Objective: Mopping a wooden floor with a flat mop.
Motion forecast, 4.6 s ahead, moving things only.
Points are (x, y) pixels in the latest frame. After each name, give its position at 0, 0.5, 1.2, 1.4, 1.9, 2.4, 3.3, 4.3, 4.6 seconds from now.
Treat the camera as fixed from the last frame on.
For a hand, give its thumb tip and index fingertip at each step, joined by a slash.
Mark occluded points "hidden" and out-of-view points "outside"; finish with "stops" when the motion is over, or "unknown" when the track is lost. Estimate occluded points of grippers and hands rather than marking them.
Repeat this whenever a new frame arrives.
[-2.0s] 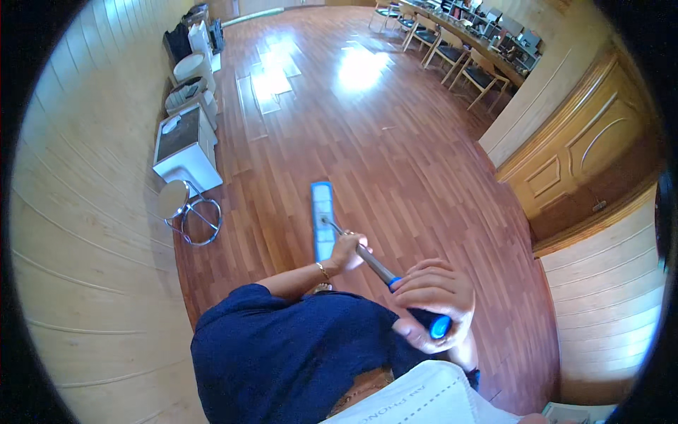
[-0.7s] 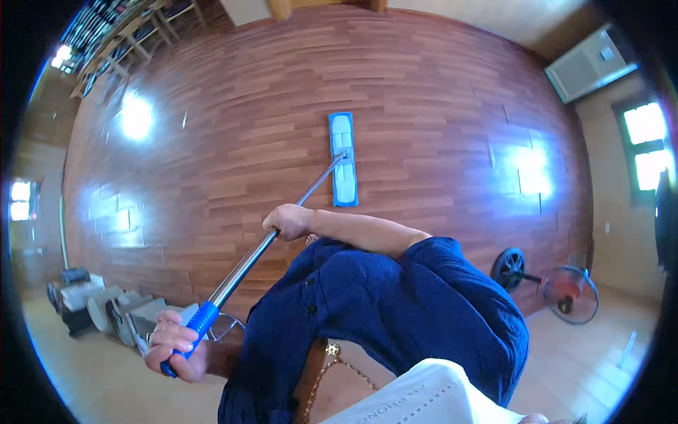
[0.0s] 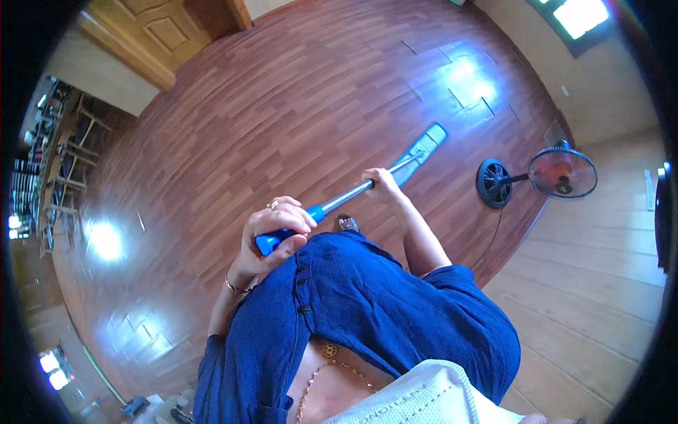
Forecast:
blue flat mop with metal handle: (366, 185) (407, 209) (385, 157) (345, 157) (262, 149) (303, 102) (373, 45) (238, 135) (241, 171)
left hand: (306, 245)/(305, 234) (360, 247)/(356, 235) (382, 228)/(379, 217) (359, 236)/(353, 229) (271, 295)/(233, 271) (266, 131)/(262, 122) (356, 39)/(352, 32) (330, 67)/(275, 72) (353, 92)/(290, 96)
right hand: (364, 187)/(367, 185) (393, 203)/(403, 210) (367, 166)/(378, 158) (334, 173)/(339, 163) (268, 201)/(266, 198) (310, 123)/(315, 117) (371, 69)/(378, 66) (267, 181)/(262, 174) (274, 207)/(271, 208)

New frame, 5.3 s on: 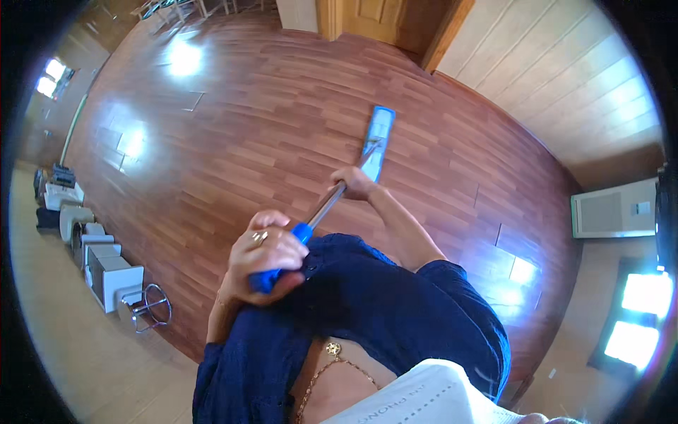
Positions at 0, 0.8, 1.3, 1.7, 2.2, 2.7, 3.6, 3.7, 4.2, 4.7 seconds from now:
blue flat mop with metal handle: (339, 189) (445, 209) (404, 195) (309, 193) (206, 291) (178, 261) (355, 129) (380, 128) (444, 156) (416, 162)
left hand: (307, 278)/(296, 268) (419, 248)/(422, 241) (386, 262)/(383, 255) (330, 281)/(315, 273) (243, 383)/(215, 369) (179, 332)/(167, 331) (337, 178)/(337, 168) (360, 174)/(360, 164) (411, 170)/(413, 159) (377, 155)/(370, 143)
right hand: (330, 191)/(340, 187) (439, 200)/(442, 201) (395, 186)/(404, 186) (311, 193)/(318, 184) (237, 281)/(233, 276) (204, 253)/(203, 249) (348, 138)/(355, 131) (370, 138)/(377, 132) (438, 165)/(441, 161) (404, 169)/(410, 172)

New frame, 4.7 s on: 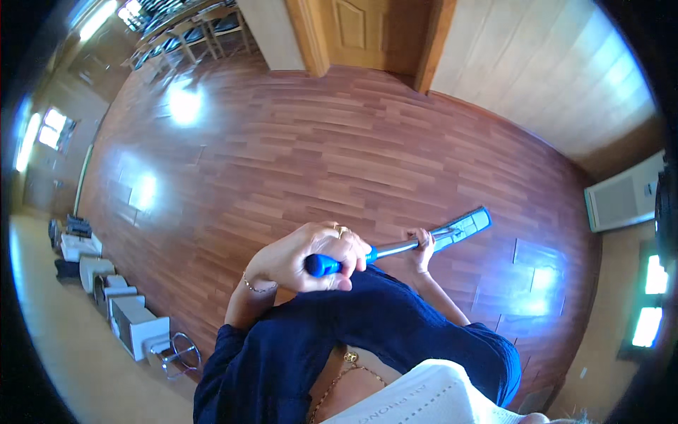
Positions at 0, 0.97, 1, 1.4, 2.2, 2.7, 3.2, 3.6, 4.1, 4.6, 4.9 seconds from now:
blue flat mop with metal handle: (409, 245) (261, 287) (260, 292) (246, 329) (263, 301) (252, 247) (233, 275) (225, 327) (277, 367) (359, 391) (400, 402)
left hand: (354, 287)/(346, 276) (316, 340)/(298, 340) (318, 344)/(299, 344) (304, 331)/(287, 322) (334, 301)/(327, 287) (304, 240)/(299, 237) (250, 258)/(249, 257) (239, 309)/(236, 308) (291, 345)/(288, 344) (368, 357)/(365, 357) (416, 377)/(414, 374)
right hand: (404, 234)/(410, 237) (274, 269)/(273, 269) (273, 276)/(272, 274) (309, 313)/(293, 304) outside/(350, 422) (279, 322)/(282, 316) (252, 318)/(250, 314) (249, 355)/(252, 352) (321, 410)/(325, 407) outside outside

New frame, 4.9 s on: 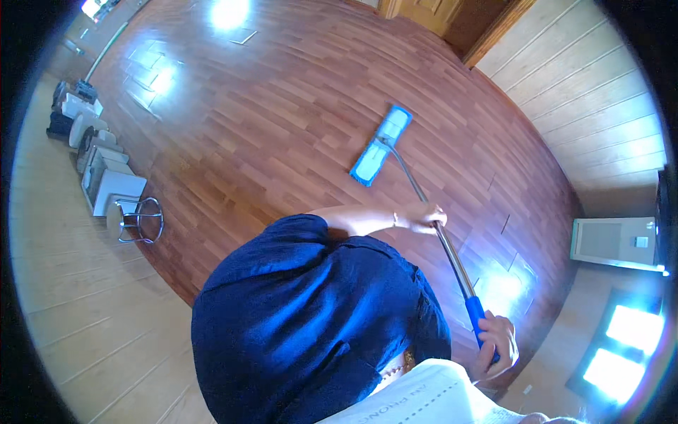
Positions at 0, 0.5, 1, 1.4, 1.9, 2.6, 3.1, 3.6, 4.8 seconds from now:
blue flat mop with metal handle: (438, 227) (388, 239) (280, 211) (212, 221) (189, 269) (221, 299) (278, 330) (295, 340) (397, 354)
left hand: (437, 234)/(437, 227) (424, 278)/(425, 267) (308, 206)/(304, 202) (242, 205)/(235, 206) (218, 249)/(213, 253) (252, 270)/(243, 275) (318, 284)/(304, 287) (301, 336)/(313, 306) outside/(334, 422)
right hand: (490, 339)/(485, 336) (469, 382)/(470, 363) (331, 310)/(338, 305) (236, 287)/(239, 286) (216, 314)/(212, 301) (272, 388)/(254, 378) outside (283, 361)/(279, 351) (381, 318)/(384, 312)

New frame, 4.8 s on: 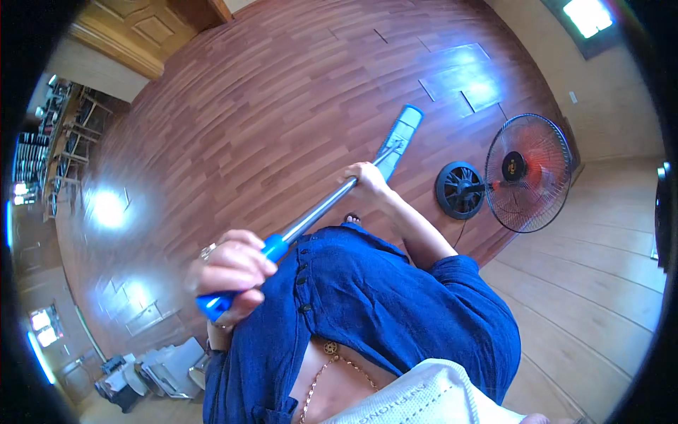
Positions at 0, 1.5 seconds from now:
blue flat mop with metal handle: (347, 184) (240, 222)
left hand: (267, 304)/(251, 286) (283, 355)/(241, 336)
right hand: (349, 189)/(343, 183) (258, 220)/(254, 219)

